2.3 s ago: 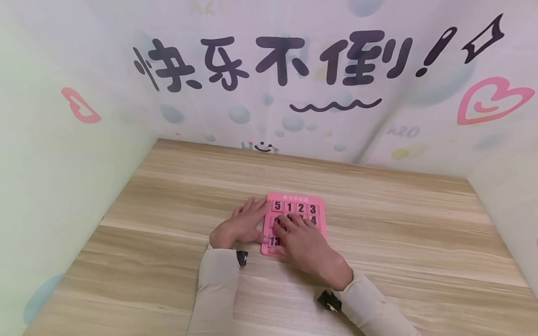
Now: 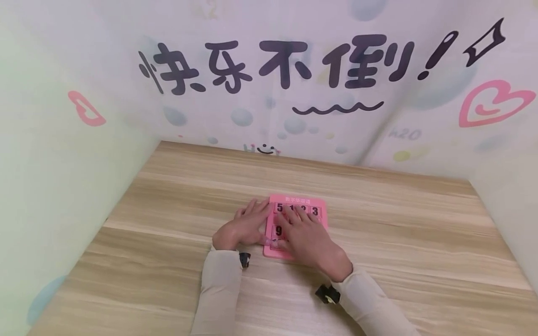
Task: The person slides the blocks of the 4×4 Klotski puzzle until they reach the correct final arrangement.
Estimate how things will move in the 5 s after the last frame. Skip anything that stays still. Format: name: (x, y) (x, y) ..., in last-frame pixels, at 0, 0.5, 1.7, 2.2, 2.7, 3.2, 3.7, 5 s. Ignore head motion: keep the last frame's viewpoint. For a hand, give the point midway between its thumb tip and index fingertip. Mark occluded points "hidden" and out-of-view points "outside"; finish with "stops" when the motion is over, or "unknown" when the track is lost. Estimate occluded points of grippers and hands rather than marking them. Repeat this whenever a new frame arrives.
pink number 5 tile: (280, 207) hidden (280, 210) (280, 214) (280, 216) stops

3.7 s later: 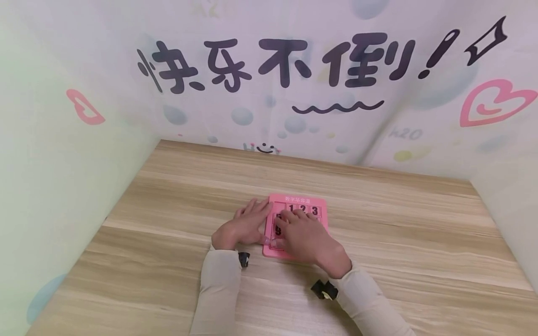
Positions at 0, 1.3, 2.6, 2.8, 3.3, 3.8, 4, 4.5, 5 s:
pink number 1 tile: (292, 208) (291, 208) (280, 207) stops
right hand: (274, 229) (281, 221) (271, 220) (275, 219) (295, 219) (298, 223) (297, 223) (295, 221) (292, 221)

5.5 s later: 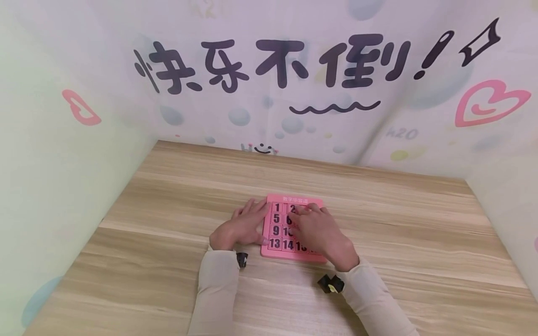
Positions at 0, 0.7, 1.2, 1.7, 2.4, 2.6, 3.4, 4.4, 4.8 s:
pink number 3 tile: hidden hidden hidden (313, 210) (310, 210) (309, 210) (301, 210) stops
right hand: (286, 220) (283, 221) (297, 218) (310, 219) (306, 220) (304, 220) (295, 220) (311, 235) (309, 235)

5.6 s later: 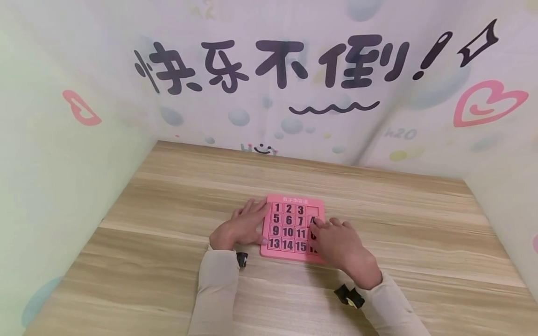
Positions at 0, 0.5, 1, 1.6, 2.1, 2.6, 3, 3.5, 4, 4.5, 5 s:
pink number 4 tile: (313, 221) (312, 216) (312, 213) stops
pink number 8 tile: (314, 235) (314, 235) (314, 235) (314, 235) (314, 233) (314, 232) (314, 229) (313, 222) stops
right hand: (309, 234) (308, 229) (307, 225) (306, 222) (316, 240) (316, 242) (315, 239) (315, 229) (315, 230) (315, 237) (318, 256)

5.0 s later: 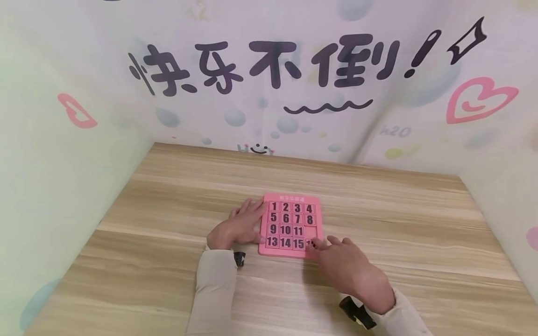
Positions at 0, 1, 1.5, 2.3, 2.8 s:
pink number 12 tile: (311, 245) (310, 235) stops

